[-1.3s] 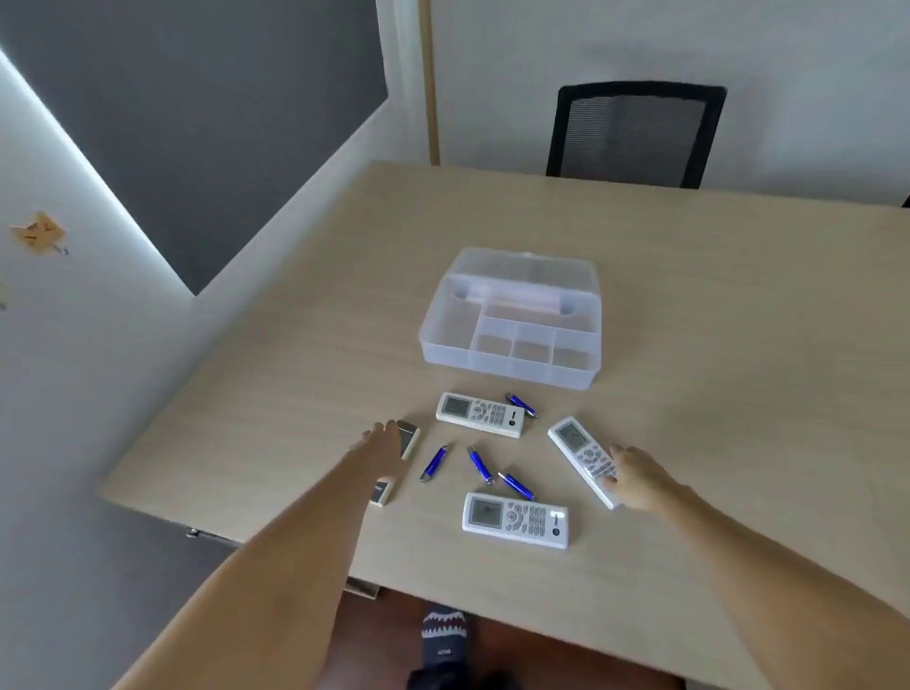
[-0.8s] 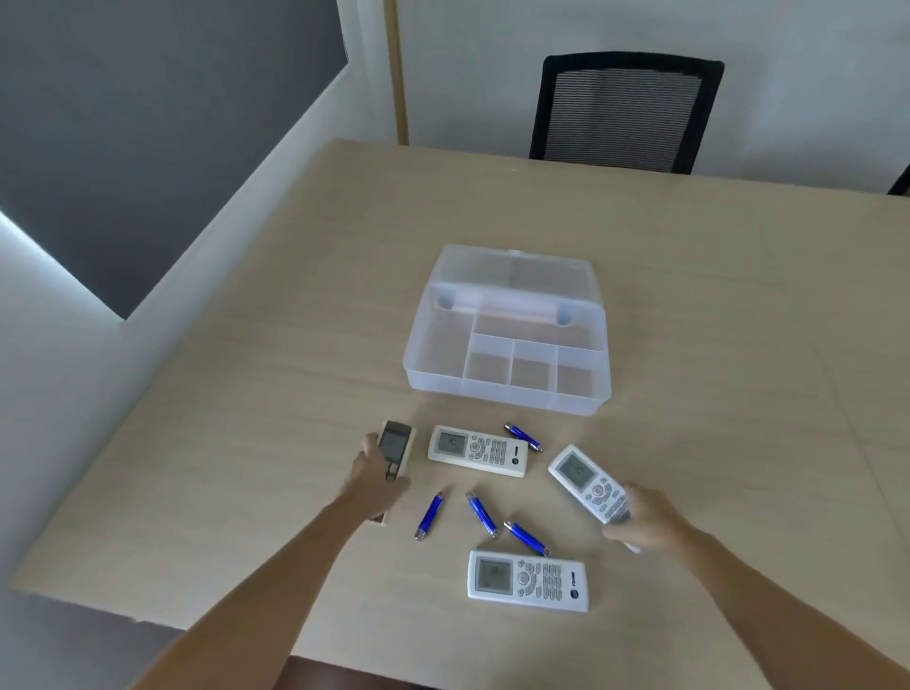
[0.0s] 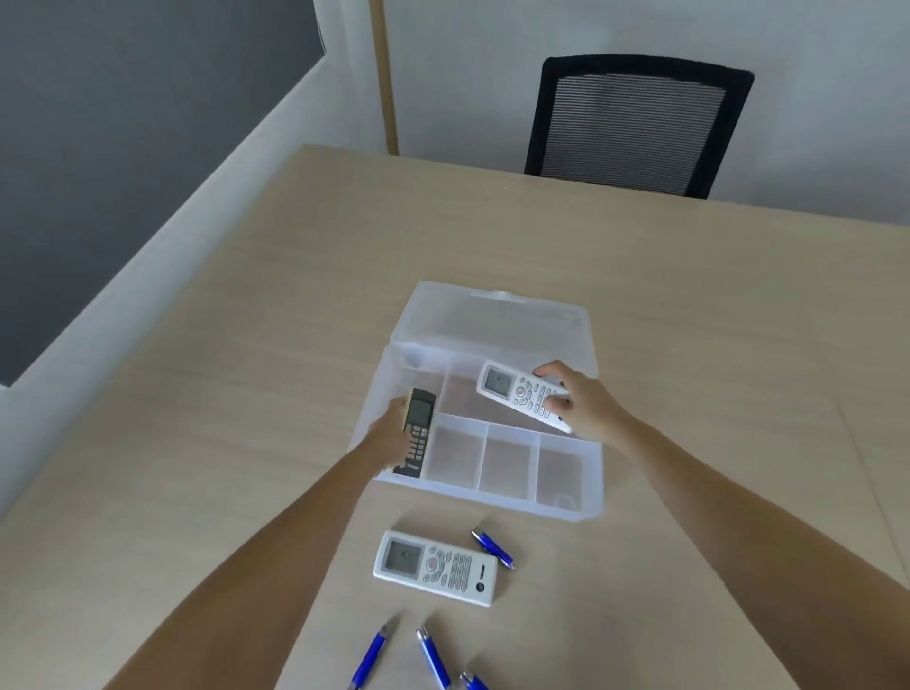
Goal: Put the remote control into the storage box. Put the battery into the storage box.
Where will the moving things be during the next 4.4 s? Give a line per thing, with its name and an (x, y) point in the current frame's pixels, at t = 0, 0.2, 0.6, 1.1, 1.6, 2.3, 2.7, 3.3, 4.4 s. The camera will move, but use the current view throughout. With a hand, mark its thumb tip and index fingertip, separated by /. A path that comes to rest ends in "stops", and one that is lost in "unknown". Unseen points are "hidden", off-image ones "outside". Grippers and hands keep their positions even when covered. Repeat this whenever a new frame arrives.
white remote control: (525, 394) (495, 409) (486, 413) (488, 427) (488, 427) hidden hidden hidden hidden
white remote control: (435, 568) (435, 568) (435, 568) (424, 560) (437, 563) (501, 404) (487, 412) hidden hidden
white remote control: outside outside outside outside outside (392, 408) (395, 406) (492, 406) (493, 404)
blue battery: (371, 656) (371, 656) (371, 656) (371, 656) (371, 656) (371, 656) (371, 656) (371, 656) (386, 643)
blue battery: (493, 548) (493, 548) (493, 548) (493, 548) (493, 548) (493, 548) (493, 548) (493, 548) (517, 580)
left hand: (400, 431)/(405, 395) (402, 434)/(401, 415) (402, 432)/(400, 413) outside/(433, 684) outside (395, 456)/(377, 428) (401, 453)/(382, 423) (482, 381)/(488, 387) (363, 651)/(383, 639)
right hand: (549, 399)/(537, 376) (522, 407)/(506, 391) (515, 417)/(500, 404) (445, 596)/(451, 547) (460, 615)/(467, 548) (515, 430)/(504, 394) (505, 404)/(490, 393) (591, 422)/(602, 394) (530, 597)/(517, 577)

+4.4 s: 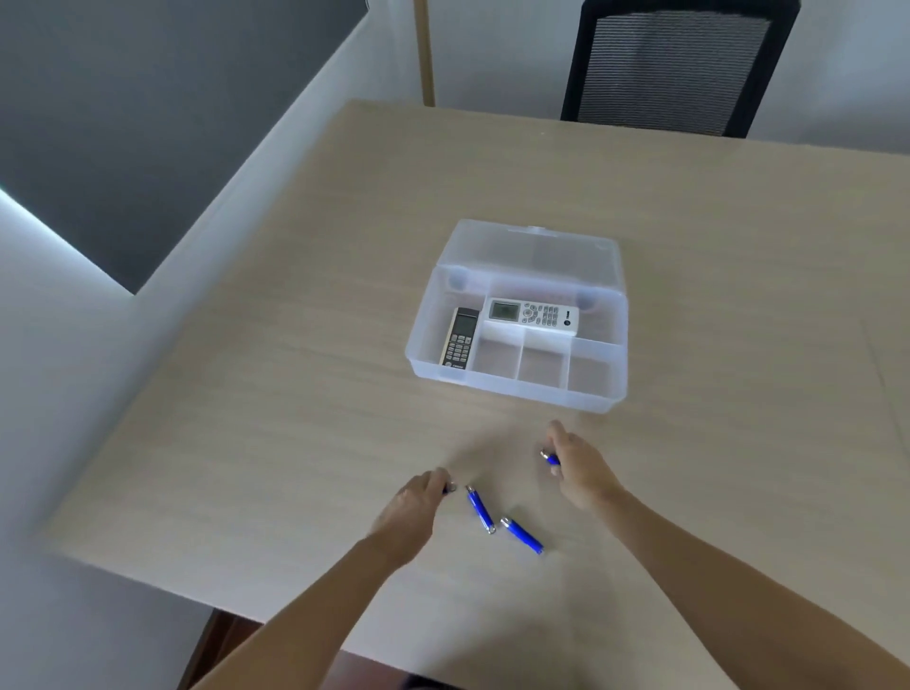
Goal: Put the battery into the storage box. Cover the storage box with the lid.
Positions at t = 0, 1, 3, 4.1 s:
blue battery: (444, 491) (472, 339) hidden hidden
blue battery: (481, 508) (476, 339) hidden hidden
blue battery: (552, 458) (599, 354) hidden hidden
blue battery: (522, 535) (604, 356) hidden hidden
translucent storage box lid: (533, 255) (533, 255) (539, 229) (513, 331)
left hand: (425, 497)/(440, 490) (476, 344)/(479, 328) (502, 367)/(473, 324) (450, 367)/(402, 356)
right hand: (563, 468)/(552, 453) (605, 353)/(614, 362) (615, 301)/(611, 280) (562, 400)/(602, 374)

